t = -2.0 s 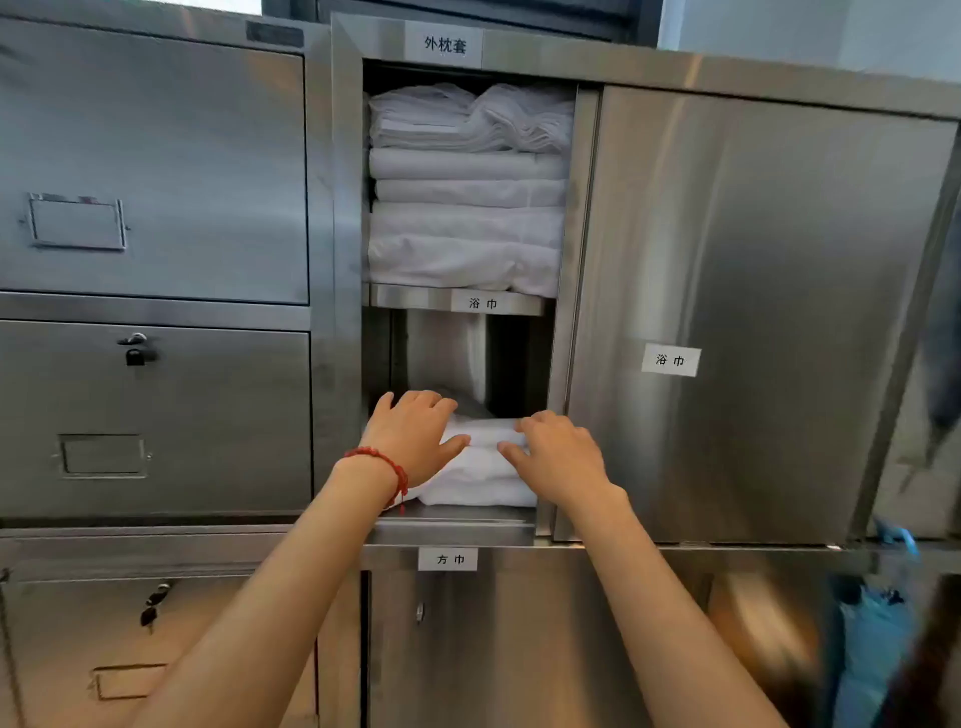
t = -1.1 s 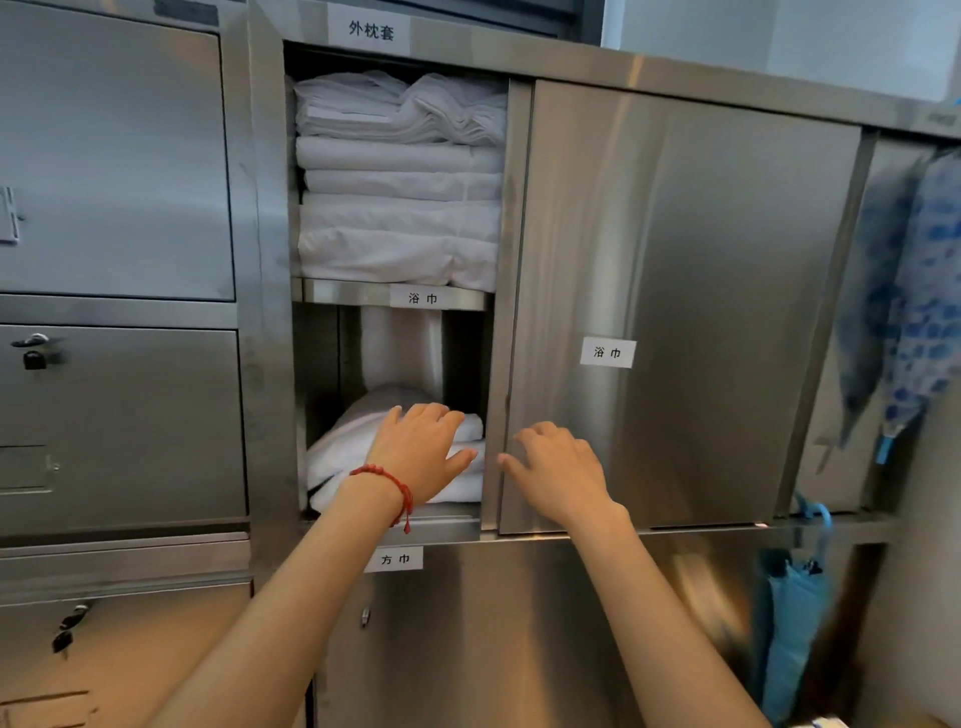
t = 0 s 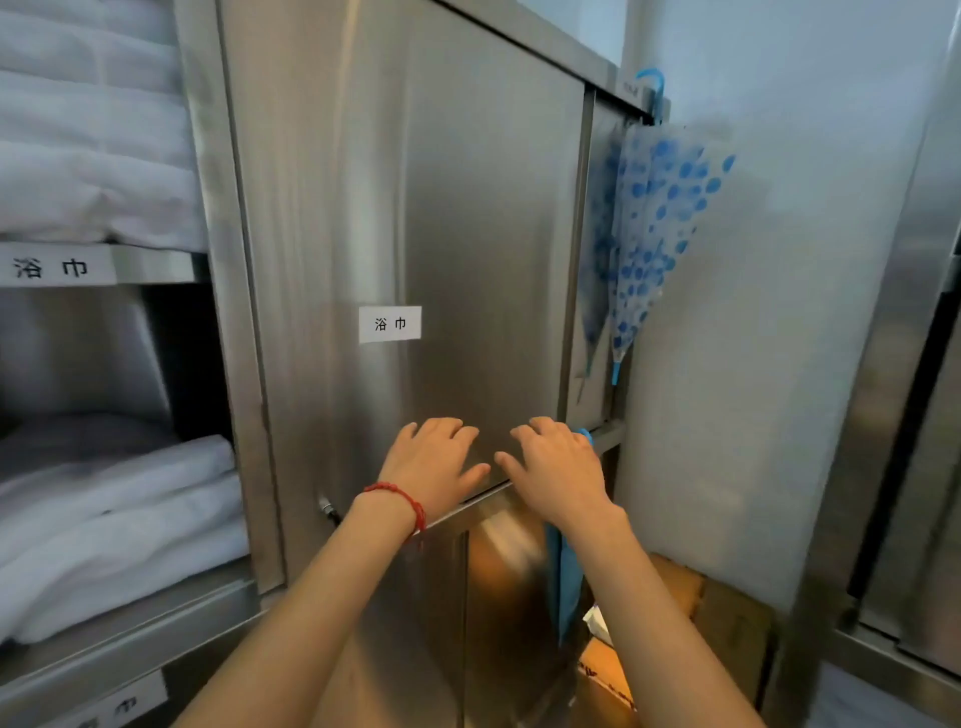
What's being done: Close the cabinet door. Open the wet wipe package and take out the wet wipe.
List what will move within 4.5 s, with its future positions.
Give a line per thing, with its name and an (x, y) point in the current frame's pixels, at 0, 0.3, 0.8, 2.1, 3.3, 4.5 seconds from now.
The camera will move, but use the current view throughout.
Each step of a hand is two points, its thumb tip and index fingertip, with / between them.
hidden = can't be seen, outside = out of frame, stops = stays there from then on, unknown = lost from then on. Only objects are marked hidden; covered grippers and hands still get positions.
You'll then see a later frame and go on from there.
white and blue wet wipe pack: (598, 623) (598, 623) (598, 623) (598, 623) (598, 623) (632, 626)
left hand: (488, 456)/(479, 418) (534, 462)/(528, 428) (594, 446)/(590, 418) (644, 469)/(648, 450) (624, 584)/(629, 565) (603, 647)/(606, 611)
right hand: (495, 446)/(512, 425) (542, 455)/(561, 444) (608, 438)/(625, 429) (651, 460)/(665, 453) (631, 602)/(640, 589) (623, 629)/(631, 605)

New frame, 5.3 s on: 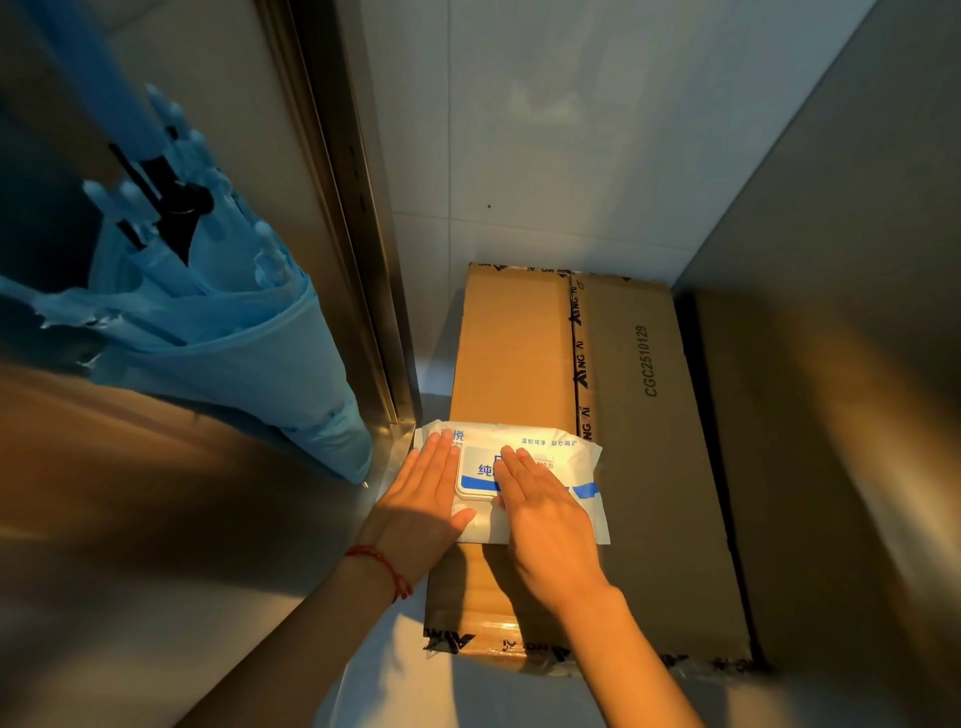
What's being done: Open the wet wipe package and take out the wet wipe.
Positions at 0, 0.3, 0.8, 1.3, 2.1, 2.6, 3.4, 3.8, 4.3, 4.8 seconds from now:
left hand: (457, 529)/(443, 460) (453, 533)/(442, 461) (456, 537)/(442, 461) (463, 545)/(444, 464) (498, 486)/(458, 445) (498, 481)/(459, 447) (494, 479)/(461, 450) (492, 482)/(460, 446) (493, 488)/(462, 451) (485, 505)/(460, 444)
right hand: (493, 507)/(491, 439) (495, 493)/(499, 421) (499, 502)/(495, 435) (475, 447)/(488, 384) (477, 466)/(494, 406) (472, 470)/(486, 415) (477, 486)/(473, 452) (485, 543)/(497, 487) (527, 540)/(519, 470) (561, 539)/(543, 472)

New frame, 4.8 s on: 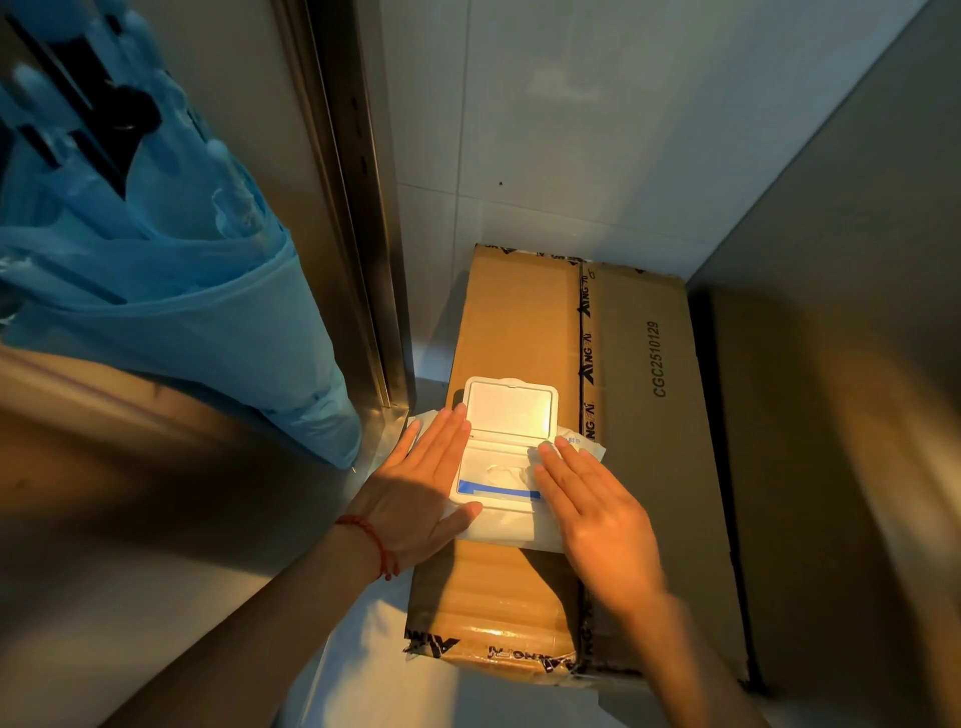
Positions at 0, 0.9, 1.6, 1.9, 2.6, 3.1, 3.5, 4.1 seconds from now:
left hand: (479, 502)/(456, 436) (487, 482)/(455, 434) (489, 476)/(455, 438) (488, 476)/(458, 437) (490, 478)/(457, 438) (486, 482)/(453, 441) (472, 509)/(455, 443) (484, 487)/(468, 418)
right hand: (557, 542)/(544, 471) (546, 488)/(544, 480) (537, 539)/(537, 470) (511, 556)/(504, 479) (522, 550)/(538, 479) (520, 559)/(535, 490) (516, 553)/(529, 485) (500, 554)/(511, 487)

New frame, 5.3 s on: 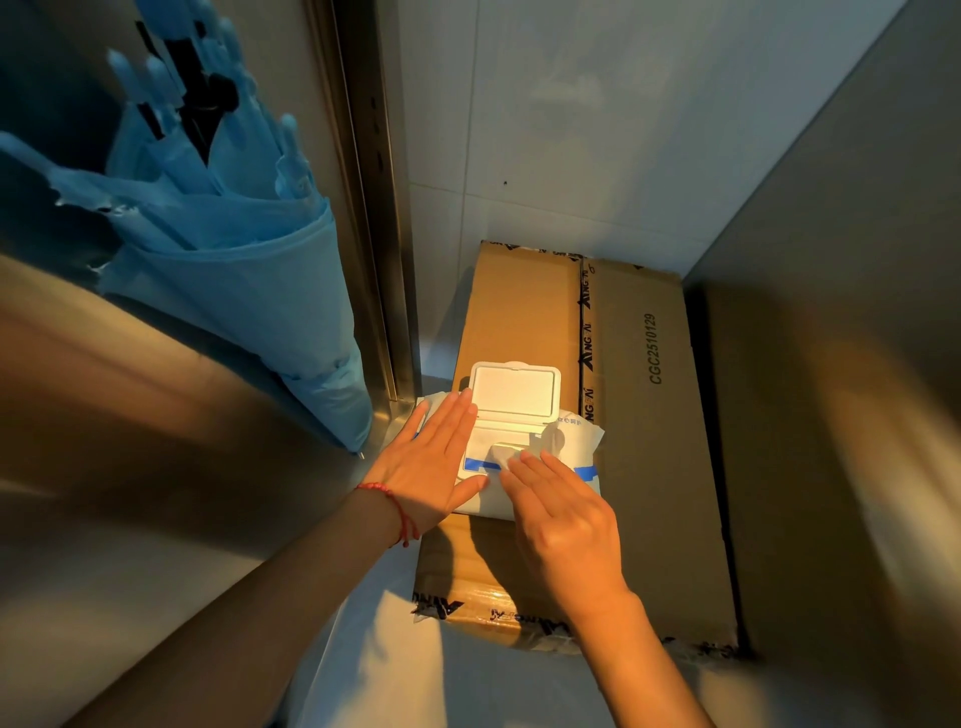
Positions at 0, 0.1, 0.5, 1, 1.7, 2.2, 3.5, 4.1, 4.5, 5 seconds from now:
white wet wipe: (508, 456) (507, 458) (511, 463) (522, 468) (557, 483) (602, 491) hidden hidden hidden hidden
left hand: (488, 467)/(477, 397) (487, 468)/(476, 398) (488, 466)/(478, 399) (488, 467)/(475, 394) (526, 468)/(512, 392) (599, 495)/(605, 404) (633, 716)/(769, 551) unknown
right hand: (498, 513)/(505, 476) (498, 510)/(506, 477) (511, 512)/(512, 476) (541, 498)/(523, 481) (603, 498)/(579, 480) (654, 529)/(626, 496) unknown

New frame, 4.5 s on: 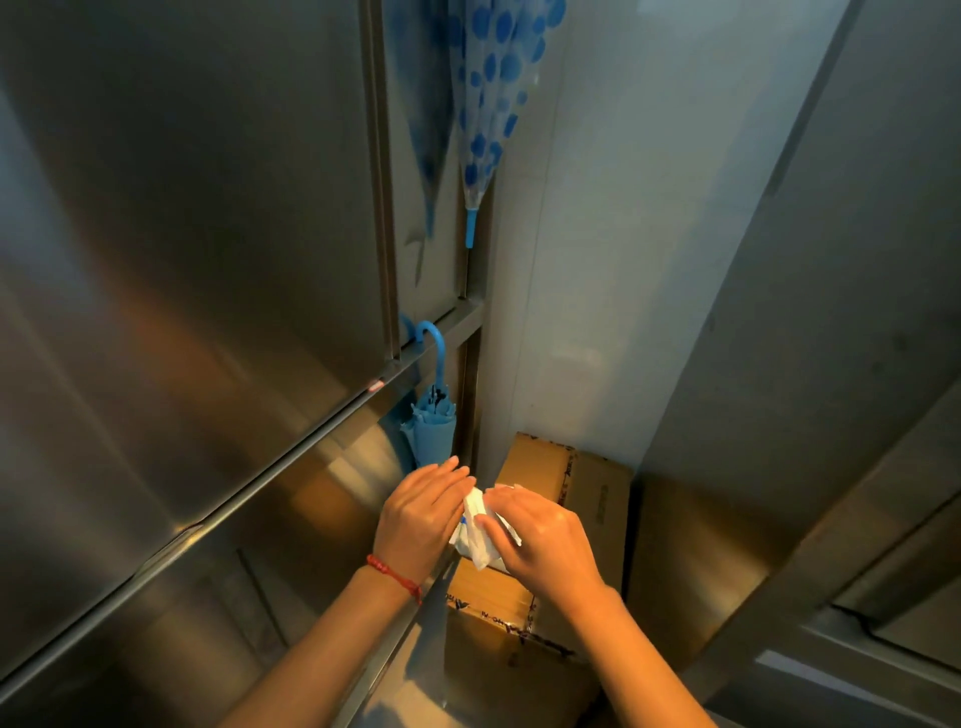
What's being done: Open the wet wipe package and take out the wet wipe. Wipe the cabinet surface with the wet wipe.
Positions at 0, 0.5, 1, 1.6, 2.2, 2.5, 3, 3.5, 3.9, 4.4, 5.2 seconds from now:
white wet wipe: (479, 528) (414, 569) (348, 627) (360, 701) outside outside hidden hidden hidden hidden hidden
left hand: (468, 514)/(470, 482) (412, 541)/(408, 508) (365, 588)/(355, 558) (352, 700)/(351, 658) outside outside unknown
right hand: (479, 522)/(483, 499) (408, 545)/(418, 504) (346, 617)/(357, 547) (364, 707)/(349, 656) outside outside unknown

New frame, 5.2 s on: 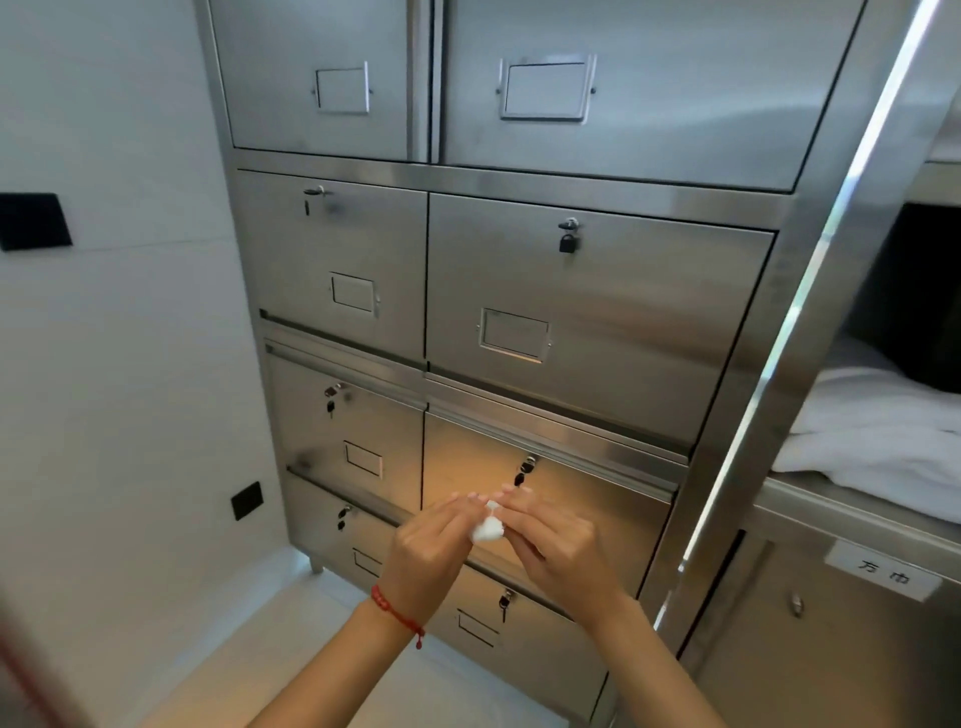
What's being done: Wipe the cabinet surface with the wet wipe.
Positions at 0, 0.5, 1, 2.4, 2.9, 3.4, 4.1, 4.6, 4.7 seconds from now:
white wet wipe: (488, 525) (430, 481) (417, 436) (380, 318) (393, 283) (401, 236) (407, 154) (426, 89) (427, 78)
left hand: (495, 523)/(484, 504) (443, 471)/(431, 461) (421, 438)/(408, 422) (370, 331)/(377, 315) (387, 293)/(391, 275) (396, 248)/(401, 228) (401, 165)/(403, 143) (401, 104)/(409, 89) (400, 98)/(409, 82)
right hand: (500, 515)/(494, 504) (438, 477)/(430, 459) (430, 432)/(425, 423) (390, 323)/(387, 309) (404, 286)/(401, 274) (412, 238)/(409, 227) (417, 153)/(415, 145) (439, 88)/(432, 77) (439, 76)/(433, 65)

